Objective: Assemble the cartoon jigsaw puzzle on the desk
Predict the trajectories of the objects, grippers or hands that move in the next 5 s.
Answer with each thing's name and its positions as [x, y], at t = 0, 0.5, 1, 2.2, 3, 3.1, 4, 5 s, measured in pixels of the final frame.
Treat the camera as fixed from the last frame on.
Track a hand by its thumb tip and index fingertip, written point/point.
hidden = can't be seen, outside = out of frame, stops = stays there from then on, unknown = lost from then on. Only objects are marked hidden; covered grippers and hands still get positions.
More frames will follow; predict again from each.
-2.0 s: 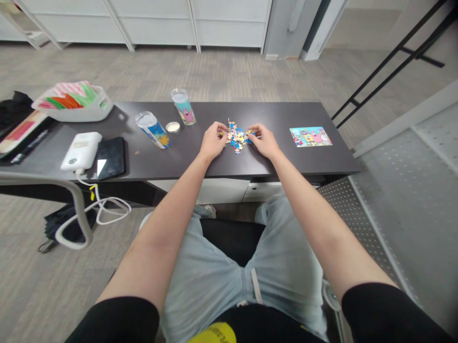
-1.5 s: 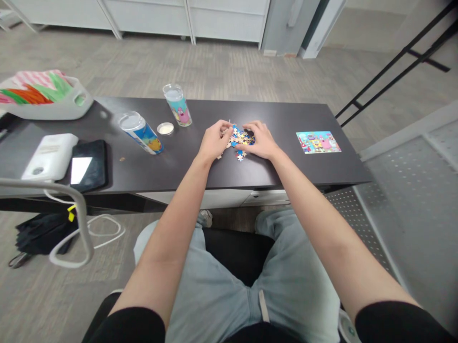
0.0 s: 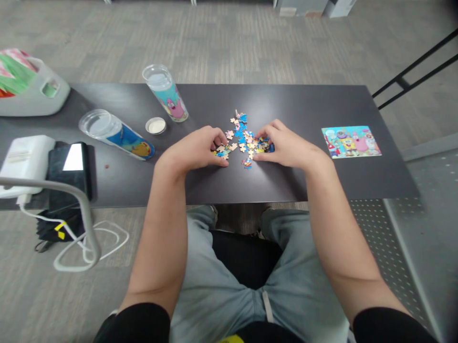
pile of small jigsaw puzzle pieces: [243, 142] [242, 143] [243, 144] [245, 149] [246, 150] [247, 149] [254, 150] [258, 147]
left hand: [226, 167]/[223, 148] [223, 141]/[227, 139] [230, 139]/[238, 125] [232, 126]/[234, 125] [230, 136]/[236, 129] [236, 141]/[238, 135] [245, 153]/[247, 147] [249, 148]/[257, 141]
right hand: [253, 161]/[254, 143] [250, 139]/[251, 135] [238, 143]/[234, 133] [250, 139]/[249, 133] [245, 147]/[244, 140] [243, 142]/[243, 133] [260, 153]/[258, 143] [268, 148]/[269, 142]

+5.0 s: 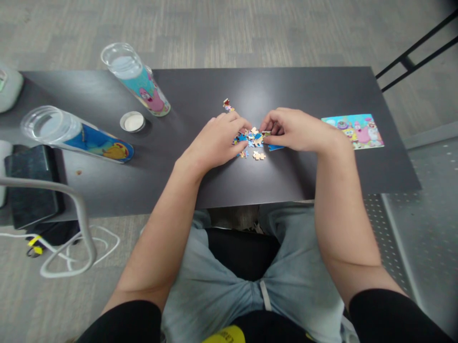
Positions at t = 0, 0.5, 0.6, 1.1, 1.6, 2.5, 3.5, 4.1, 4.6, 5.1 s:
pile of small jigsaw puzzle pieces: [251, 142] [254, 139] [256, 139] [257, 140] [253, 140] [254, 142] [239, 139] [231, 143] [234, 143] [232, 139]
left hand: [242, 144]/[250, 135] [242, 136]/[245, 124] [250, 145]/[251, 128] [249, 143]/[252, 136] [238, 130]/[250, 122] [254, 139]/[254, 139] [232, 122]/[238, 113] [230, 117]/[235, 115] [234, 136]/[231, 122] [239, 153]/[236, 125]
right hand: [263, 143]/[263, 136] [278, 153]/[279, 140] [278, 153]/[278, 146] [283, 142]/[276, 138] [284, 145]/[277, 141] [259, 142]/[266, 133] [250, 132]/[250, 131] [238, 147]/[232, 139] [249, 153]/[251, 128] [244, 148]/[241, 137]

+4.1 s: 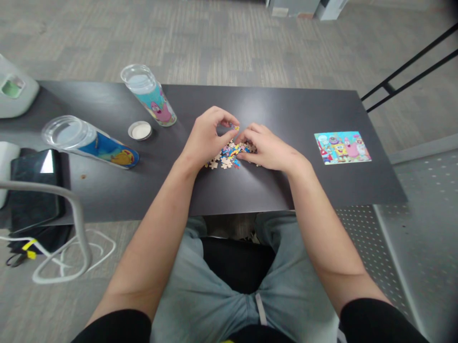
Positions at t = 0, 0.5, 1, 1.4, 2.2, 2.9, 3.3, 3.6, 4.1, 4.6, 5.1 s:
pile of small jigsaw puzzle pieces: [232, 153] [235, 153] [233, 149] [219, 159] [211, 157] [211, 158] [211, 156] [212, 156] [223, 156] [230, 80] [221, 101]
clear puzzle tube with dark blue label: [94, 143] [94, 143] [94, 143] [94, 143] [94, 143] [107, 141] [123, 134] [136, 127] [161, 115] [187, 125] [192, 132]
left hand: [232, 129]/[237, 128] [235, 147]/[233, 134] [240, 162]/[237, 137] [223, 128]/[225, 118] outside [145, 137]/[84, 121] unknown
right hand: [239, 156]/[233, 149] [249, 163]/[251, 140] [244, 158]/[241, 148] [214, 186]/[214, 137] [208, 166]/[212, 155] [208, 164]/[227, 159] [210, 159]/[227, 162] [212, 157]/[228, 163] [214, 141]/[238, 150] outside/[246, 70] [246, 32]/[229, 82]

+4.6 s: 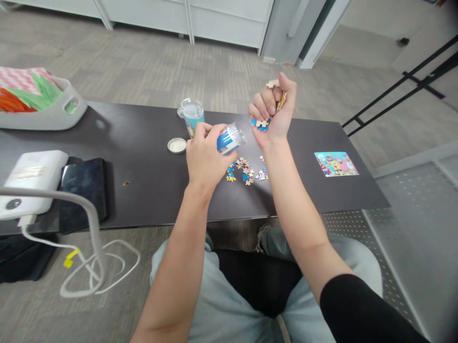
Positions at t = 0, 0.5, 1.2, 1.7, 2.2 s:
pile of small jigsaw puzzle pieces: [266, 112] [252, 125] [246, 125] [244, 126] [248, 125]
left hand: [229, 151]/[228, 130] [232, 155]/[228, 138] [230, 157]/[225, 142] stops
right hand: [302, 65]/[274, 106] [280, 86]/[257, 112] [266, 88]/[243, 110] [268, 87]/[247, 113] [264, 84]/[246, 114]

